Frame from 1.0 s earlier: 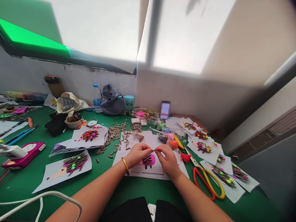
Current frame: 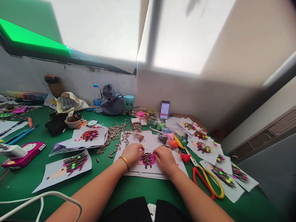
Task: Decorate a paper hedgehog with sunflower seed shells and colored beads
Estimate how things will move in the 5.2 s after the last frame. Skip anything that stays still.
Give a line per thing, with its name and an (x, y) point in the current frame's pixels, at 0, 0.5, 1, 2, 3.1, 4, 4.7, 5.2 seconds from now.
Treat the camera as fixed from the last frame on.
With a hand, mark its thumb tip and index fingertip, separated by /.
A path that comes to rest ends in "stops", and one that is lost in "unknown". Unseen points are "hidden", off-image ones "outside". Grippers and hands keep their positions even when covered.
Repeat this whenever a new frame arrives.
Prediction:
sunflower seed shell: hidden hidden hidden (136, 135) (145, 140) (143, 140) stops
left hand: (143, 151)/(144, 151) (143, 151)/(144, 151) (141, 140)/(143, 142) (134, 136)/(135, 135) (145, 140)/(145, 142) (143, 138)/(142, 145) (141, 143)/(142, 145) (142, 142)/(143, 145)
right hand: (155, 154)/(154, 155) (154, 153)/(152, 155) (157, 151)/(154, 152) (157, 151)/(153, 150) (147, 140)/(146, 141) (145, 141)/(144, 142) stops

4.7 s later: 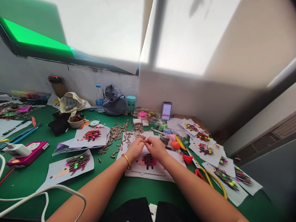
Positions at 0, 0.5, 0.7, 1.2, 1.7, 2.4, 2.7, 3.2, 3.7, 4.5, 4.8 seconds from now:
sunflower seed shell: (143, 141) (144, 141) (144, 140) (144, 141) (145, 142) (145, 143) (146, 142) (147, 143) (146, 143) (151, 146) (156, 150)
left hand: (143, 143)/(144, 145) (144, 143)/(145, 146) (144, 143)/(145, 146) (143, 143)/(144, 146) (144, 144)/(144, 147) (142, 145)/(142, 145) (142, 144)/(141, 145) (145, 143)/(146, 144) (145, 144)/(145, 145) (149, 146)/(149, 146) (146, 148)/(150, 147)
right hand: (146, 143)/(144, 144) (145, 142)/(145, 144) (145, 142)/(145, 144) (146, 143)/(145, 144) (146, 145)/(145, 146) (147, 143)/(145, 144) (149, 143)/(146, 143) (149, 143)/(146, 143) (148, 145)/(146, 144) (152, 146)/(153, 147) (159, 150)/(158, 151)

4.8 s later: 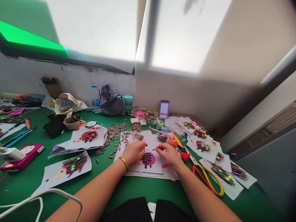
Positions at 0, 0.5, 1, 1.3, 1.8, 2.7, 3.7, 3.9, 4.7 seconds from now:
sunflower seed shell: hidden hidden hidden hidden hidden (143, 139) (154, 146) (155, 147) (153, 152)
left hand: (144, 148)/(147, 146) (144, 151)/(149, 151) (145, 151)/(149, 151) (145, 151)/(149, 151) (141, 144)/(144, 142) (141, 140)/(142, 142) (147, 145)/(149, 146) (140, 149)/(143, 147) (140, 150)/(138, 150)

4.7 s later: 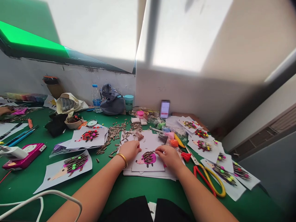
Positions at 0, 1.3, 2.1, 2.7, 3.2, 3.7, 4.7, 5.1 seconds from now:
left hand: (140, 150)/(138, 149) (142, 147)/(142, 149) (142, 150)/(142, 149) (142, 150)/(142, 149) (142, 150)/(142, 149) (141, 140)/(142, 142) (141, 136)/(144, 138) (141, 137)/(142, 137)

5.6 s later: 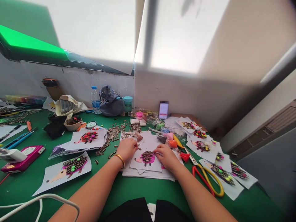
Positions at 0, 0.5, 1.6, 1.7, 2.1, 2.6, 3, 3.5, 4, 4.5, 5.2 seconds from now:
sunflower seed shell: (139, 149) (140, 148) (143, 142) (145, 147) (151, 150) (145, 142) (142, 141) (140, 144) (140, 142) stops
left hand: (137, 147)/(137, 148) (140, 146)/(141, 147) (143, 143)/(144, 144) (146, 144)/(146, 145) (151, 151)/(151, 151) (146, 144)/(145, 144) (142, 142)/(141, 145) (139, 145)/(139, 147) (140, 144)/(141, 147) (140, 144)/(140, 145) (141, 143)/(142, 142)
right hand: (156, 153)/(153, 152) (157, 153)/(153, 152) (157, 150)/(153, 146) (154, 151)/(151, 147) (153, 150)/(152, 151) (146, 147)/(143, 142) (141, 143)/(141, 141) (139, 145)/(141, 147) (141, 142)/(140, 144) (143, 142)/(141, 145) (145, 141)/(143, 142)

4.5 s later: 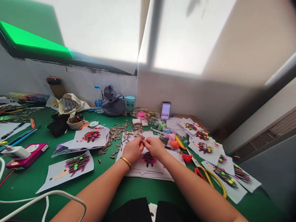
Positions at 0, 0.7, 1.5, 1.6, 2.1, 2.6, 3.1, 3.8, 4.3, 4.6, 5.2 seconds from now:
sunflower seed shell: (142, 141) (144, 142) (146, 143) (148, 144) (156, 152) (156, 157) (155, 155) (155, 155) (153, 156) (153, 156) hidden
sunflower seed shell: hidden hidden hidden hidden hidden hidden hidden hidden (142, 146) (142, 146) (155, 153)
left hand: (142, 144)/(142, 145) (143, 143)/(144, 142) (144, 144)/(145, 145) (146, 145)/(147, 146) (149, 148)/(152, 146) (142, 146)/(144, 146) (142, 146)/(144, 146) (142, 146)/(144, 146) (138, 143)/(139, 144) (140, 146)/(139, 147) (153, 153)/(154, 155)
right hand: (145, 142)/(143, 145) (147, 141)/(145, 142) (148, 142)/(147, 144) (150, 144)/(149, 145) (159, 152)/(159, 153) (158, 158)/(158, 158) (157, 156)/(157, 158) (157, 157)/(156, 157) (160, 152)/(158, 154) (159, 153)/(158, 154) (156, 154)/(155, 155)

